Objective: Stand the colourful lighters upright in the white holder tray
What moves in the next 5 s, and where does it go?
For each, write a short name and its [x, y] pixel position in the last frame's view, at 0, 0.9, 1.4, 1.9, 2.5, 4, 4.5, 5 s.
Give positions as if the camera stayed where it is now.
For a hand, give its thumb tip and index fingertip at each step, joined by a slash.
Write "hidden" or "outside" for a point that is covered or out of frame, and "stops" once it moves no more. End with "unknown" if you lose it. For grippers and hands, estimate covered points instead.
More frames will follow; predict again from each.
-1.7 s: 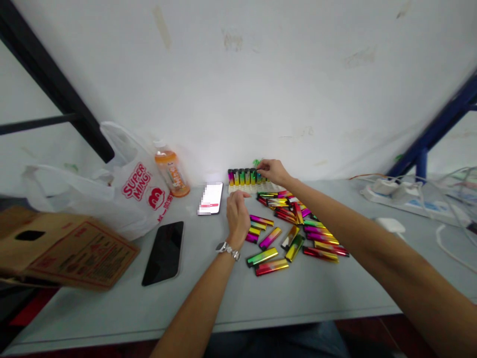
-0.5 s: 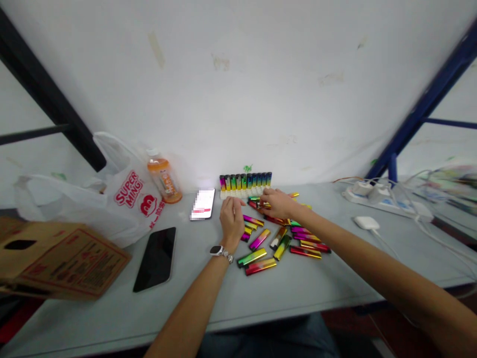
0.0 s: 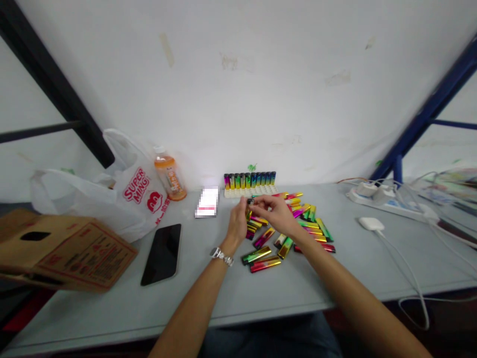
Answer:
blue-gold metallic lighter: [250, 204] [252, 209] [248, 211] [250, 211] [252, 209] [260, 182] stops
left hand: [244, 197]/[255, 209] [249, 198]/[253, 218] [244, 197]/[251, 221] [247, 200]/[251, 219] [236, 196]/[257, 216] [235, 197]/[249, 208] [232, 196]/[245, 207] [246, 197]/[256, 202]
right hand: [251, 208]/[252, 208] [259, 215]/[258, 218] [258, 216]/[257, 218] [258, 217]/[256, 218] [252, 210]/[252, 207] [263, 191]/[259, 179] [262, 202]/[262, 197] [251, 209]/[253, 205]

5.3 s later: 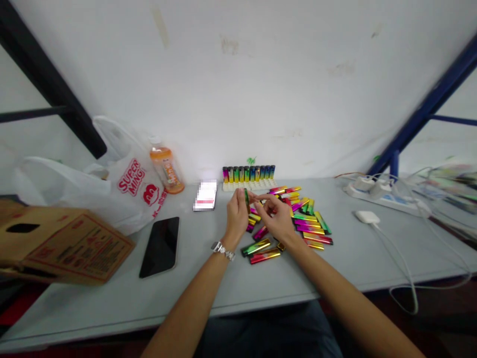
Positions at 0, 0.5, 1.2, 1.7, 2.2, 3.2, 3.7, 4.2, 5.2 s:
green-gold metallic lighter: [247, 200] [250, 203] [254, 205] [255, 205] [257, 201] [265, 171] stops
left hand: [243, 189]/[253, 197] [245, 188]/[251, 210] [247, 192]/[253, 214] [251, 197]/[253, 214] [249, 191]/[259, 213] [252, 194]/[257, 203] [244, 192]/[251, 202] [246, 193]/[252, 203] [245, 191]/[251, 199]
right hand: [256, 205]/[256, 202] [260, 204]/[259, 211] [259, 205]/[258, 213] [258, 204]/[258, 213] [258, 206]/[256, 200] [264, 169]/[260, 168] [265, 169]/[263, 168] [271, 181]/[266, 165] [260, 184]/[260, 191]

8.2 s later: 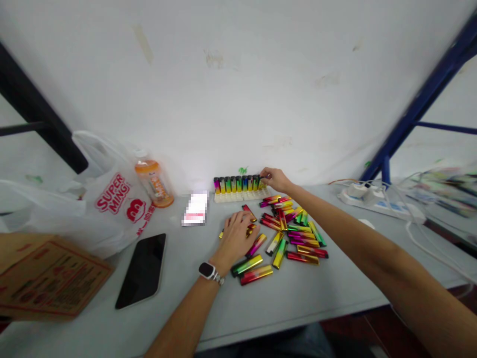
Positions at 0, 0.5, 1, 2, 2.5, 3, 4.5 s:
blue-gold metallic lighter: [235, 234] [235, 234] [235, 234] [235, 234] [231, 227] [257, 204] [270, 226]
left hand: [258, 226]/[257, 222] [258, 222]/[257, 222] [249, 215]/[254, 219] [197, 203]/[215, 205] [212, 206]/[222, 210] [219, 204]/[231, 212] [231, 206]/[240, 218]
right hand: [264, 181]/[261, 179] [264, 181]/[261, 176] [268, 216]/[268, 215] [239, 231]/[243, 227] [242, 228]/[247, 222] [253, 201]/[255, 200] [253, 211]/[257, 224]

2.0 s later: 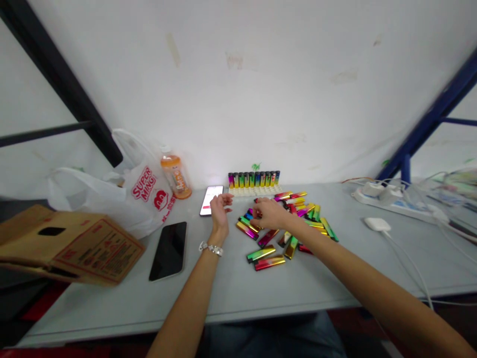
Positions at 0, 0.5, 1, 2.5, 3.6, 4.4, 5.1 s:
blue-gold metallic lighter: [249, 217] [253, 213] [274, 191] [279, 207] [275, 195] [280, 179] [279, 179]
left hand: [216, 194]/[232, 197] [229, 197]/[238, 202] [236, 196]/[246, 203] [247, 198]/[255, 210] [249, 198]/[257, 210] [252, 198]/[259, 211] [246, 197]/[255, 209]
right hand: [254, 222]/[257, 219] [256, 220]/[260, 215] [268, 193]/[270, 193] [268, 203]/[271, 215] [273, 193]/[272, 190] [280, 176]/[278, 174] [279, 183]/[280, 172]

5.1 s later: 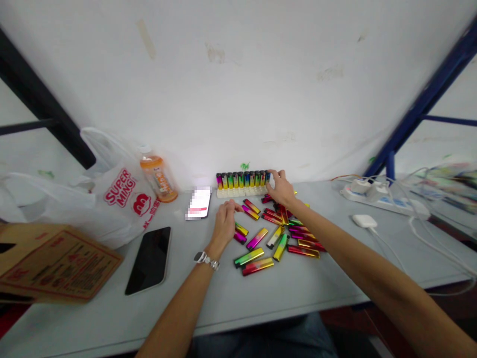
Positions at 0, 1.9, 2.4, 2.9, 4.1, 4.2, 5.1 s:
magenta-gold metallic lighter: hidden [256, 215] hidden hidden [217, 186] stops
left hand: [232, 200]/[242, 212] [223, 200]/[239, 214] [225, 201]/[239, 213] [226, 202]/[239, 215] [228, 224]/[230, 225] stops
right hand: [267, 183]/[268, 172] [257, 201]/[252, 220] unknown

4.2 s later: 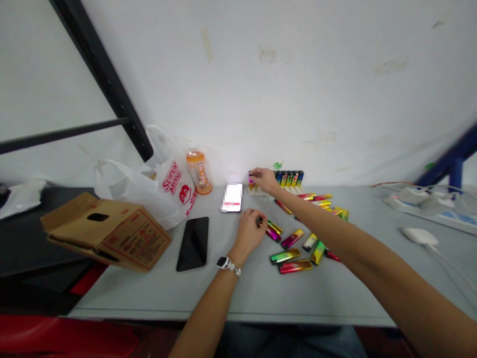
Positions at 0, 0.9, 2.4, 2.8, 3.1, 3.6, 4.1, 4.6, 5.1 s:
red-gold metallic lighter: [283, 207] [283, 207] [299, 204] [298, 206] [299, 205] [297, 204] [284, 200] [266, 176] [258, 181]
black-topped metallic lighter: [259, 222] [259, 220] [261, 210] stops
left hand: [264, 219]/[266, 220] [264, 217]/[266, 219] [269, 203]/[272, 208] [271, 204]/[273, 210] [271, 204]/[273, 210] [271, 205]/[274, 211] [271, 207]/[273, 213] [270, 209]/[272, 214] [267, 207]/[270, 212]
right hand: [251, 178]/[248, 176] [282, 193]/[281, 187] [289, 198]/[292, 211] [289, 203]/[291, 212] [289, 199]/[291, 213] [289, 202]/[291, 212] [278, 194]/[280, 195] [263, 175]/[264, 172] [256, 177]/[256, 177]

